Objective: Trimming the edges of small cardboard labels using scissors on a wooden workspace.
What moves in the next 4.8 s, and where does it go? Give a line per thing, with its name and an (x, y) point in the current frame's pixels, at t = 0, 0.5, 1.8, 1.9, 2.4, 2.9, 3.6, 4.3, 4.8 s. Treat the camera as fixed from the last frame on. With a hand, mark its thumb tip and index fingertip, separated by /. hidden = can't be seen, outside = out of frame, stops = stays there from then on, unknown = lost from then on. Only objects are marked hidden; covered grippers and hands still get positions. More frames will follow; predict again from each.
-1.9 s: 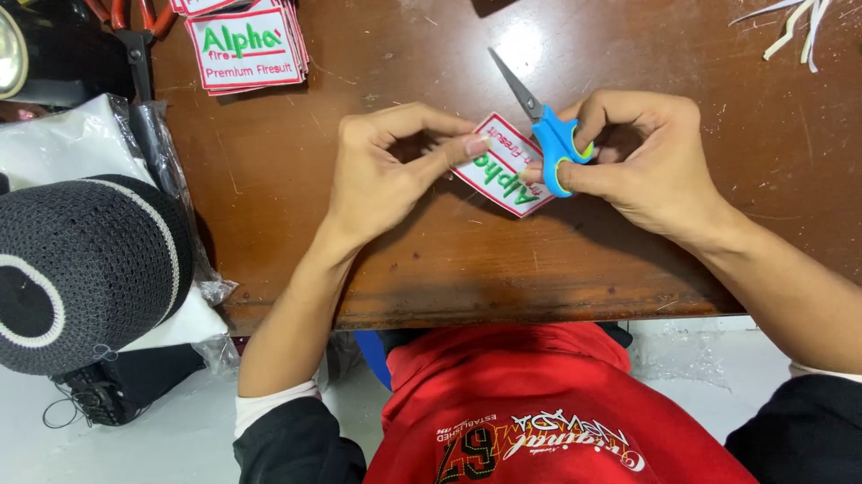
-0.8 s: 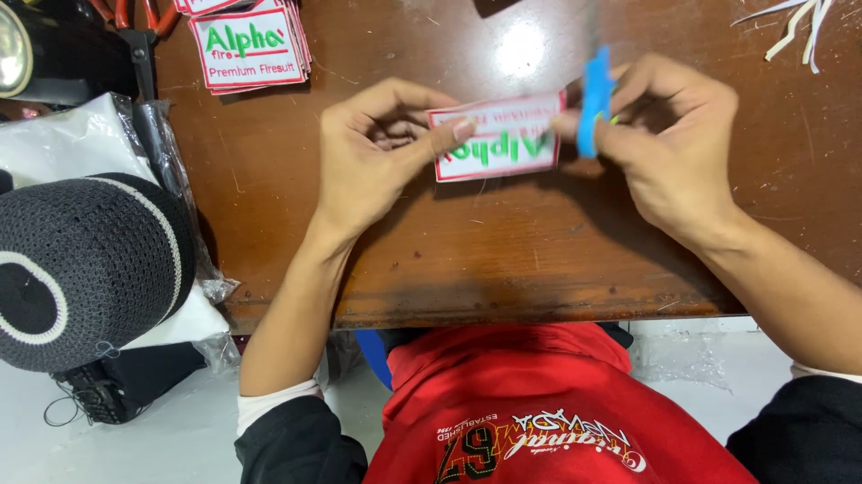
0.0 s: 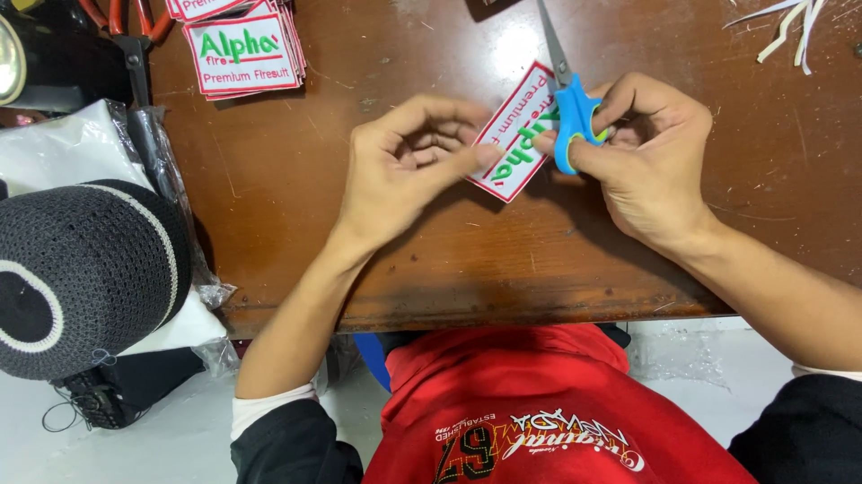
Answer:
white Alpha label with red border: (520, 132) (512, 145) (510, 154) (512, 149) (514, 148) (525, 131) (523, 132) (530, 123) (533, 118)
small blue-handled scissors: (570, 94) (559, 105) (556, 111) (556, 107) (558, 106) (577, 90) (573, 94) (584, 86) (588, 84)
left hand: (494, 157)/(487, 110) (492, 152)/(481, 141) (485, 143)/(482, 134) (466, 128)/(474, 125) (442, 104)/(458, 99) (454, 116)/(469, 123) (491, 139)/(484, 132) (466, 122)/(473, 130) (467, 124)/(473, 123)
right hand: (562, 147)/(602, 142) (539, 156)/(597, 153) (547, 161)/(594, 152) (551, 156)/(594, 151) (553, 154)/(597, 149) (559, 140)/(615, 141) (572, 141)/(613, 142) (557, 129)/(619, 140) (568, 128)/(625, 137)

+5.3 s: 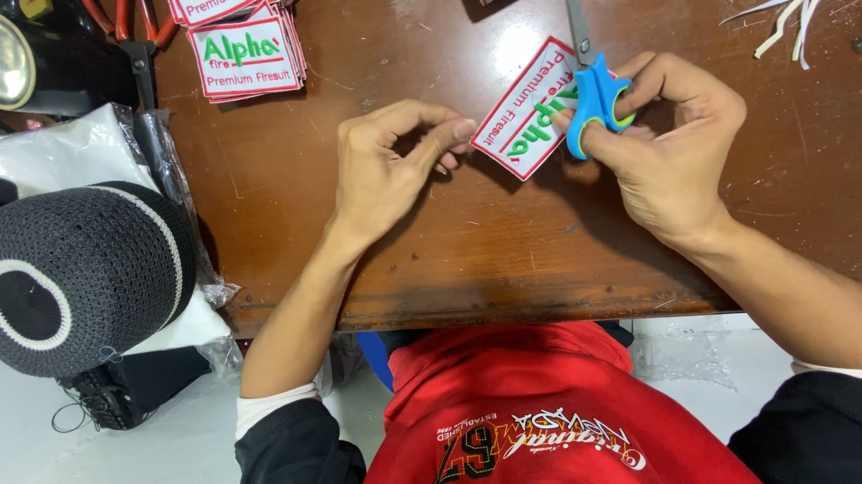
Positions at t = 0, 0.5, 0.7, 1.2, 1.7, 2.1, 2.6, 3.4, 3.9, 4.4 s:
white Alpha label with red border: (535, 109) (536, 108) (537, 109) (535, 112) (523, 122) (520, 127) (524, 123) (523, 124) (515, 137) (510, 148)
small blue-handled scissors: (591, 74) (591, 73) (593, 72) (589, 75) (573, 88) (569, 92) (573, 88) (569, 89) (558, 102) (547, 112)
left hand: (468, 128)/(469, 126) (467, 129)/(474, 129) (436, 102)/(472, 97) (444, 106)/(456, 121) (471, 122)/(470, 117) (486, 127)/(484, 124) (470, 120)/(474, 116) (438, 103)/(458, 112) (452, 101)/(455, 108) (444, 97)/(460, 86)
right hand: (566, 118)/(629, 127) (569, 121)/(628, 128) (567, 119)/(632, 127) (563, 119)/(625, 130) (560, 134)/(610, 138) (558, 138)/(613, 144) (559, 132)/(606, 139) (559, 138)/(607, 140) (555, 149)/(602, 148) (553, 159)/(591, 156)

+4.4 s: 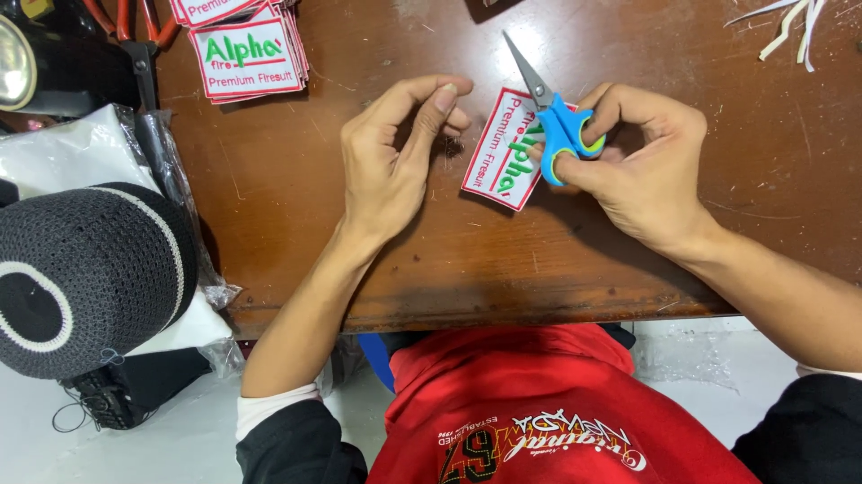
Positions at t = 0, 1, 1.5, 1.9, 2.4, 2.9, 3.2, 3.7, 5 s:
white Alpha label with red border: (513, 149) (519, 157) (519, 163) (522, 160) (519, 164) (514, 163) (513, 166) (507, 180) (506, 162)
small blue-handled scissors: (551, 113) (555, 110) (552, 113) (554, 109) (549, 115) (548, 115) (543, 120) (531, 134) (549, 110)
left hand: (448, 98)/(464, 86) (465, 115)/(470, 129) (468, 120)/(475, 112) (470, 126)/(466, 132) (475, 131)/(469, 134) (448, 102)/(457, 122) (485, 132)/(478, 135) (489, 132)/(480, 133) (472, 121)/(473, 119)
right hand: (557, 160)/(596, 157) (556, 152)/(599, 149) (551, 158)/(595, 152) (553, 154)/(595, 151) (557, 160)/(590, 153) (562, 162)/(593, 154) (552, 163)/(589, 157) (543, 175)/(576, 169) (536, 154)/(580, 155)

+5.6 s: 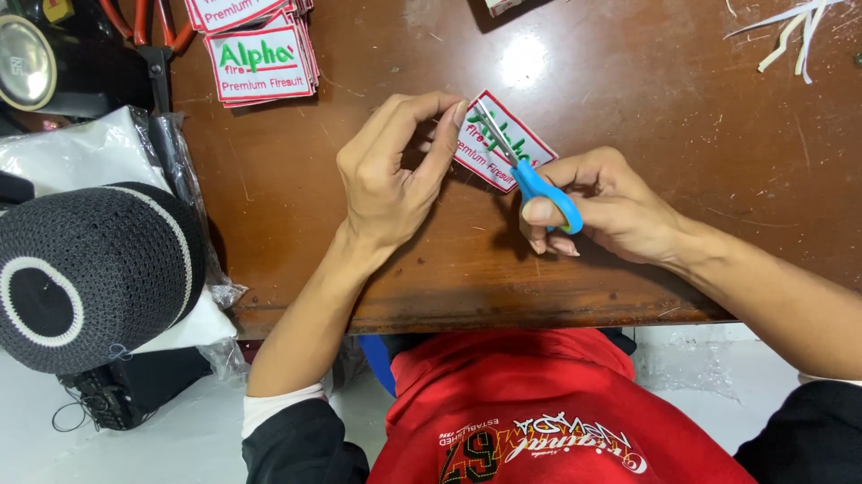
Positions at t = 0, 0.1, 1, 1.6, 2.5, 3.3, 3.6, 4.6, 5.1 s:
white Alpha label with red border: (496, 140) (496, 140) (483, 141) (517, 167) (508, 196) (511, 196) stops
small blue-handled scissors: (521, 169) (522, 170) (557, 139) (549, 124) (527, 153) stops
left hand: (457, 114)/(457, 109) (458, 113)/(456, 111) (455, 109)/(455, 104) (422, 89)/(425, 72) (502, 155)/(495, 151) (459, 122)/(475, 109) (493, 148)/(484, 150) (463, 115)/(478, 128) (466, 121)/(471, 126)
right hand: (529, 214)/(540, 236) (529, 214)/(527, 229) (542, 195)/(550, 194) (552, 169)/(595, 165) (535, 196)/(576, 187) (541, 192)/(583, 184) (536, 196)/(576, 190) (540, 193)/(578, 186) (541, 193)/(583, 184)

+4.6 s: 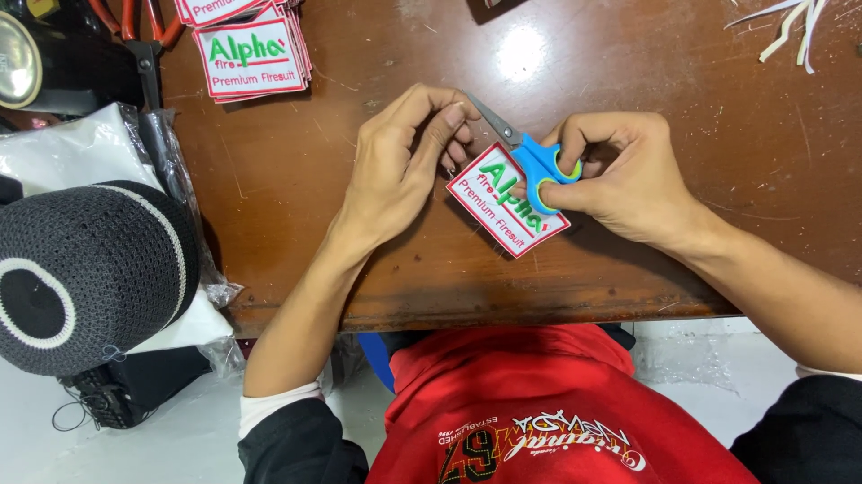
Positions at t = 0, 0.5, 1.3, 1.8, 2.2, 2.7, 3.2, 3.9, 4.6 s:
white Alpha label with red border: (508, 198) (511, 198) (503, 174) (500, 137) (507, 155) (500, 170) (495, 177) (492, 195) (494, 176)
small blue-handled scissors: (525, 151) (527, 147) (542, 125) (594, 72) (569, 94) (557, 110) (546, 121) (532, 138) (563, 116)
left hand: (458, 109)/(474, 122) (461, 115)/(466, 121) (445, 104)/(473, 124) (468, 123)/(458, 110) (444, 96)/(458, 108) (453, 105)/(466, 110) (470, 113)/(477, 114) (486, 140)/(493, 121) (396, 53)/(455, 76)
right hand: (537, 189)/(575, 181) (538, 188)/(581, 179) (539, 174)/(584, 163) (556, 125)/(615, 131) (557, 144)/(609, 144) (541, 159)/(597, 154) (541, 169)/(590, 161) (536, 182)/(577, 170) (546, 170)/(607, 156)

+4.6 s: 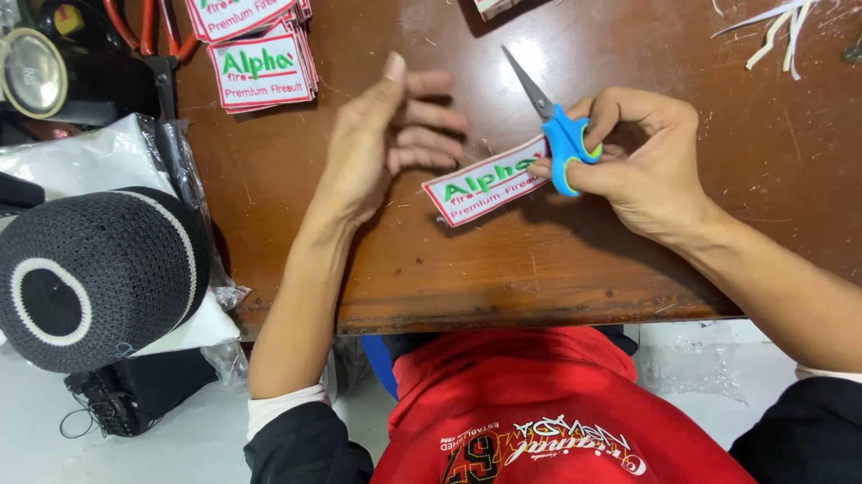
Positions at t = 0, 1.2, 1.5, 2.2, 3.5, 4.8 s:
white Alpha label with red border: (490, 181) (382, 82) (377, 87) (382, 89) (378, 89) (404, 103)
small blue-handled scissors: (555, 124) (510, 183) (507, 184) (504, 185) (504, 188) (568, 189)
left hand: (396, 67)/(453, 88) (429, 124)/(403, 83) (431, 127)/(397, 91) (433, 128)/(400, 93) (426, 135)/(402, 99) (447, 151)/(427, 108)
right hand: (540, 175)/(598, 161) (504, 248)/(529, 226) (501, 246)/(527, 231) (500, 237)/(530, 229) (502, 251)/(534, 233) (540, 258)/(510, 246)

